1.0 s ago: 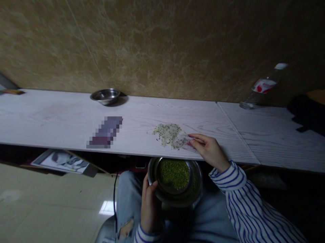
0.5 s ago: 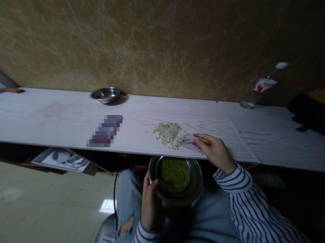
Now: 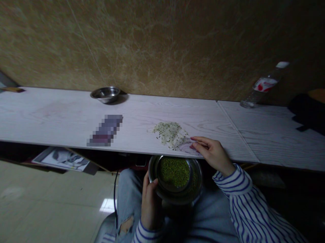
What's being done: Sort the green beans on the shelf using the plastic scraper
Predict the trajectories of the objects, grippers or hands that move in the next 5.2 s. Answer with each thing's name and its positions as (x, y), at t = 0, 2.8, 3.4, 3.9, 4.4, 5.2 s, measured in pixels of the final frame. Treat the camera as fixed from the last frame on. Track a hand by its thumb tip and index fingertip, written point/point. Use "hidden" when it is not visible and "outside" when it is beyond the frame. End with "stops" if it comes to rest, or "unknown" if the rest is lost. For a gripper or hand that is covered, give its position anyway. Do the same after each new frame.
clear plastic scraper: (187, 145) (183, 147) (180, 141) (162, 139) (171, 133) (167, 129)
steel bowl of green beans: hidden (176, 179) (173, 178) (159, 173) (159, 172) (159, 170)
pile of rice and green beans: (170, 134) (170, 133) (169, 132) (169, 130) (166, 127) (165, 129)
right hand: (192, 144)/(188, 139) (191, 145)/(186, 141) (187, 142)/(183, 138) (169, 142)/(165, 135) (177, 136)/(174, 131) (174, 130)/(170, 127)

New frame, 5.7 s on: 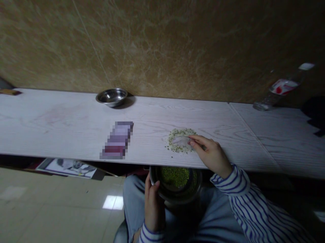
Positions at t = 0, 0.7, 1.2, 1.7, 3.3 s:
clear plastic scraper: (183, 141) (181, 149) (183, 154) (180, 156) (181, 147)
right hand: (191, 142)/(186, 138) (190, 150)/(184, 146) (194, 155)/(188, 150) (190, 156)/(184, 152) (189, 150)/(185, 144)

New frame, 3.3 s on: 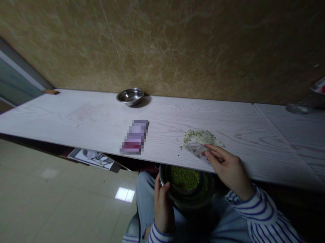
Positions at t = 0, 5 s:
clear plastic scraper: (197, 148) (184, 144)
steel bowl of green beans: (186, 184) (175, 179)
left hand: (166, 180)/(162, 168) (157, 178)/(154, 166)
right hand: (206, 153)/(202, 146) (192, 147)/(187, 141)

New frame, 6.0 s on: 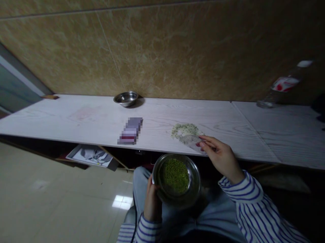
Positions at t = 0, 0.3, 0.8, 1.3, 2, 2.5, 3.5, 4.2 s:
clear plastic scraper: (192, 141) (215, 141) (203, 143) (196, 134) (218, 131) (213, 137) (218, 143) (216, 143)
steel bowl of green beans: (177, 180) (184, 179) (191, 180) (199, 180) (201, 180) (203, 178) stops
left hand: (160, 180)/(160, 169) (166, 178)/(165, 169) (172, 176)/(171, 166) (179, 172)/(177, 163) (182, 173)/(179, 164) (185, 172)/(181, 162) stops
right hand: (200, 143)/(196, 137) (222, 143)/(218, 138) (212, 142)/(205, 139) (202, 131)/(196, 130) (221, 132)/(219, 128) (216, 137)/(213, 134) (226, 143)/(223, 140) (223, 143)/(220, 140)

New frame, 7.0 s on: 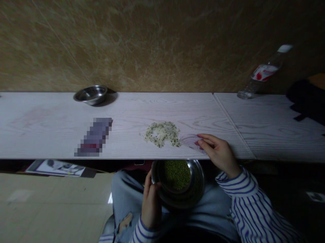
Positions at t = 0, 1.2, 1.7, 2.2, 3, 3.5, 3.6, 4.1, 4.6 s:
clear plastic scraper: (191, 141) (190, 145) (193, 145) (189, 149) (187, 148) (186, 149) (185, 149) stops
right hand: (196, 140)/(195, 136) (197, 145)/(194, 140) (201, 145)/(198, 140) (197, 148)/(194, 144) (193, 147)/(191, 143) (193, 149)/(190, 145) (192, 149)/(189, 145) (194, 148)/(191, 144) (192, 147)/(189, 142)

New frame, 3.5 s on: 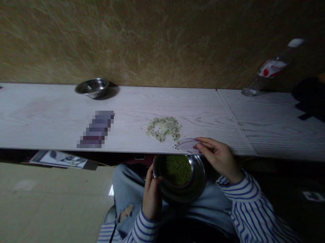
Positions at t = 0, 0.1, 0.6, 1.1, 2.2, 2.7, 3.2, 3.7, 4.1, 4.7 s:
clear plastic scraper: (188, 144) (187, 144) (188, 144) (186, 142) (198, 139) (187, 137) (190, 124) (186, 132) (190, 137) (193, 143)
steel bowl of green beans: (179, 177) (179, 177) (178, 177) (176, 177) (174, 183) (178, 184) (176, 180) stops
left hand: (159, 174)/(157, 162) (159, 174)/(157, 161) (158, 174)/(157, 161) (156, 174)/(154, 161) (152, 182)/(154, 169) (155, 180)/(156, 167) (156, 175)/(156, 163) (155, 175)/(154, 163) (156, 177)/(155, 165) (154, 178)/(153, 165)
right hand: (195, 144)/(192, 140) (194, 144)/(191, 140) (196, 143)/(193, 139) (194, 142)/(191, 137) (207, 140)/(204, 135) (195, 136)/(189, 133) (195, 123)/(193, 120) (191, 131)/(188, 127) (196, 137)/(193, 132) (200, 142)/(198, 138)

